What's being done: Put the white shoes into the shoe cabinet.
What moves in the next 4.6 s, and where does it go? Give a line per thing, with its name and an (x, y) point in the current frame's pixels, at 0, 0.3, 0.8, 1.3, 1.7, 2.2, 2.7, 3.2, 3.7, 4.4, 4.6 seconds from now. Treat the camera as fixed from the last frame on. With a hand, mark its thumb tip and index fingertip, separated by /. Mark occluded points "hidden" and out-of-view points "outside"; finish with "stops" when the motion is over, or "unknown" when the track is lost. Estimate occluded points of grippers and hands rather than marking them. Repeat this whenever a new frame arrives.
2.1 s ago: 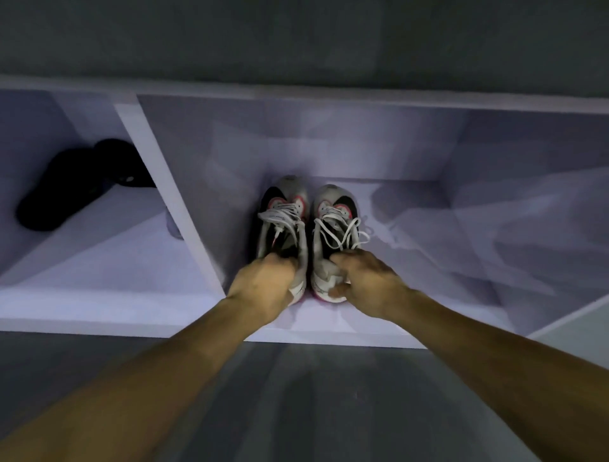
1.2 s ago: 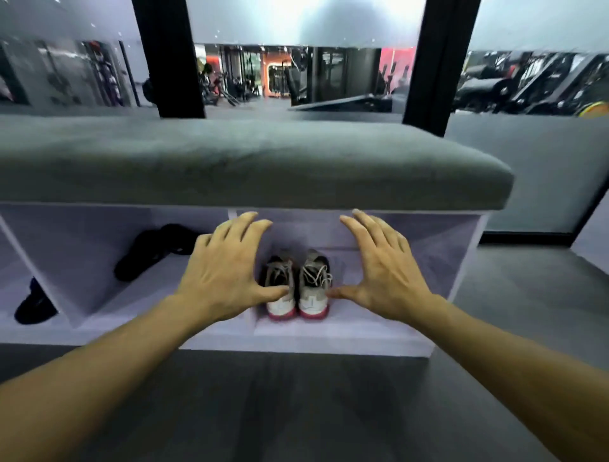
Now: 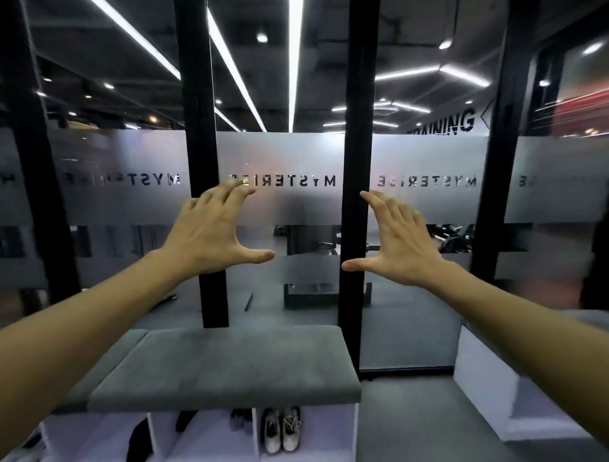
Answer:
left hand: (273, 254)/(252, 185) (245, 275)/(220, 196) outside unknown
right hand: (343, 265)/(364, 191) (333, 283)/(350, 202) (122, 334)/(151, 215) outside outside outside outside outside outside outside outside

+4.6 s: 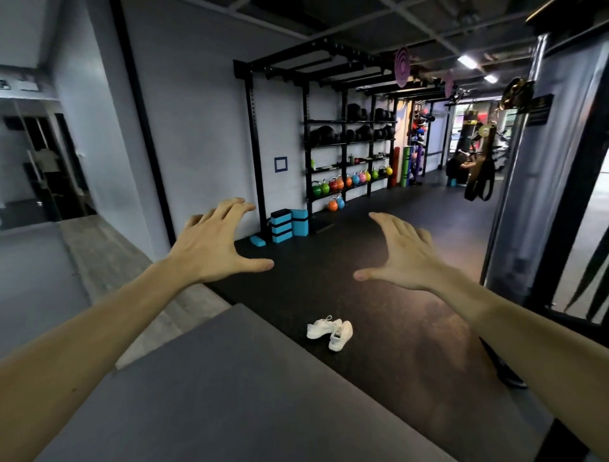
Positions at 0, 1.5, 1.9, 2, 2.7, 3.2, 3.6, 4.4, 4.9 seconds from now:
white lace-up sneaker: (323, 328) (323, 328) (323, 328) (323, 328) (323, 328) (325, 330) (325, 332) (339, 259) (343, 189)
white lace-up sneaker: (341, 335) (341, 335) (341, 335) (341, 335) (341, 335) (343, 337) (344, 340) (363, 269) (371, 196)
left hand: (275, 260)/(256, 201) (325, 183)/(322, 169) (325, 197)/(325, 187) (327, 205)/(327, 195) (322, 296)/(325, 290) (311, 332)/(313, 329) (313, 333)/(314, 334) (334, 268)/(331, 266) (335, 200)/(332, 199)
right hand: (355, 273)/(372, 209) (345, 189)/(353, 174) (343, 203)/(353, 192) (343, 211)/(353, 202) (336, 299)/(345, 293) (327, 334)/(332, 332) (330, 341)/(332, 338) (347, 276)/(348, 275) (353, 207)/(353, 207)

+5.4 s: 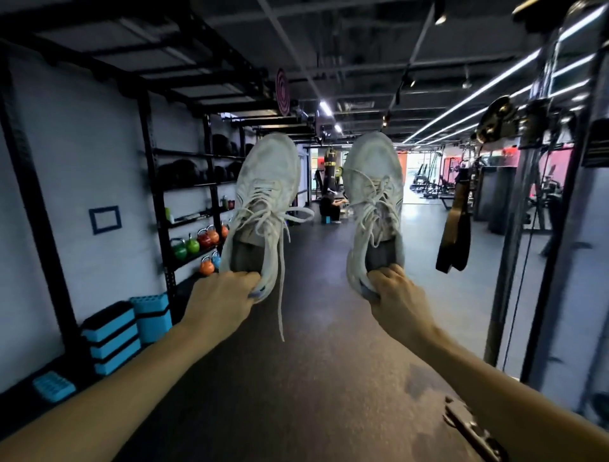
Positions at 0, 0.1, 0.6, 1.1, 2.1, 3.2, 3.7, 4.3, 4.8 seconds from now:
white lace-up sneaker: (261, 211) (270, 203) (347, 184) outside hidden hidden hidden hidden hidden
white lace-up sneaker: (375, 212) (388, 205) (497, 207) hidden hidden hidden hidden hidden hidden
left hand: (263, 286)/(252, 292) (271, 280)/(258, 284) (343, 278)/(326, 280) outside unknown
right hand: (366, 289)/(371, 290) (382, 289)/(386, 288) (485, 331)/(479, 321) unknown

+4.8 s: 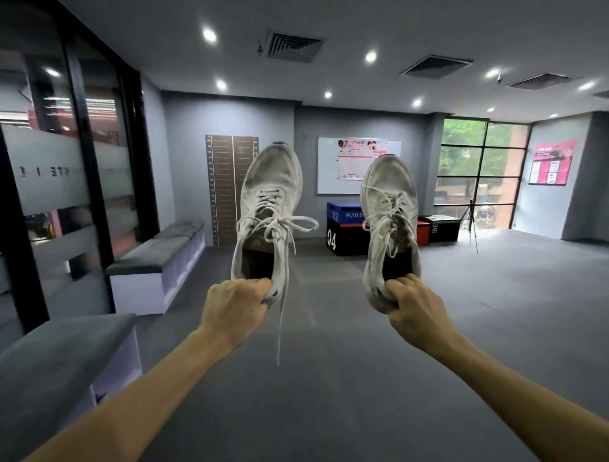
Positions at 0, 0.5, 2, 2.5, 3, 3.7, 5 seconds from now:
white lace-up sneaker: (267, 219) (281, 199) (214, 185) (174, 185) (173, 186) (151, 210) (153, 321)
white lace-up sneaker: (390, 229) (351, 203) (243, 186) (196, 188) (180, 187) (161, 209) (160, 310)
left hand: (266, 305)/(252, 305) (276, 245)/(273, 241) (220, 208)/(220, 207) (182, 212)/(185, 209) (181, 210)/(186, 207) (161, 234)/(166, 231) (169, 337)/(171, 333)
right hand: (389, 304)/(394, 305) (346, 241)/(348, 241) (249, 206)/(251, 204) (204, 209)/(207, 205) (187, 207)/(191, 204) (168, 228)/(173, 226) (176, 323)/(175, 321)

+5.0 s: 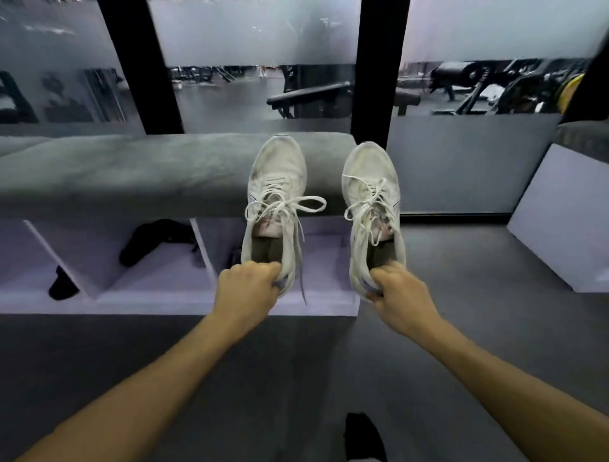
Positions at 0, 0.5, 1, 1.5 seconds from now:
white lace-up sneaker: (274, 210) (276, 295) (299, 257) (301, 253)
white lace-up sneaker: (373, 215) (362, 304) (332, 264) (332, 253)
left hand: (271, 294)/(265, 289) (288, 347)/(276, 348) (304, 286)/(298, 287) (308, 271)/(304, 267)
right hand: (375, 296)/(376, 292) (361, 366)/(363, 365) (331, 298)/(334, 296) (327, 275)/(327, 267)

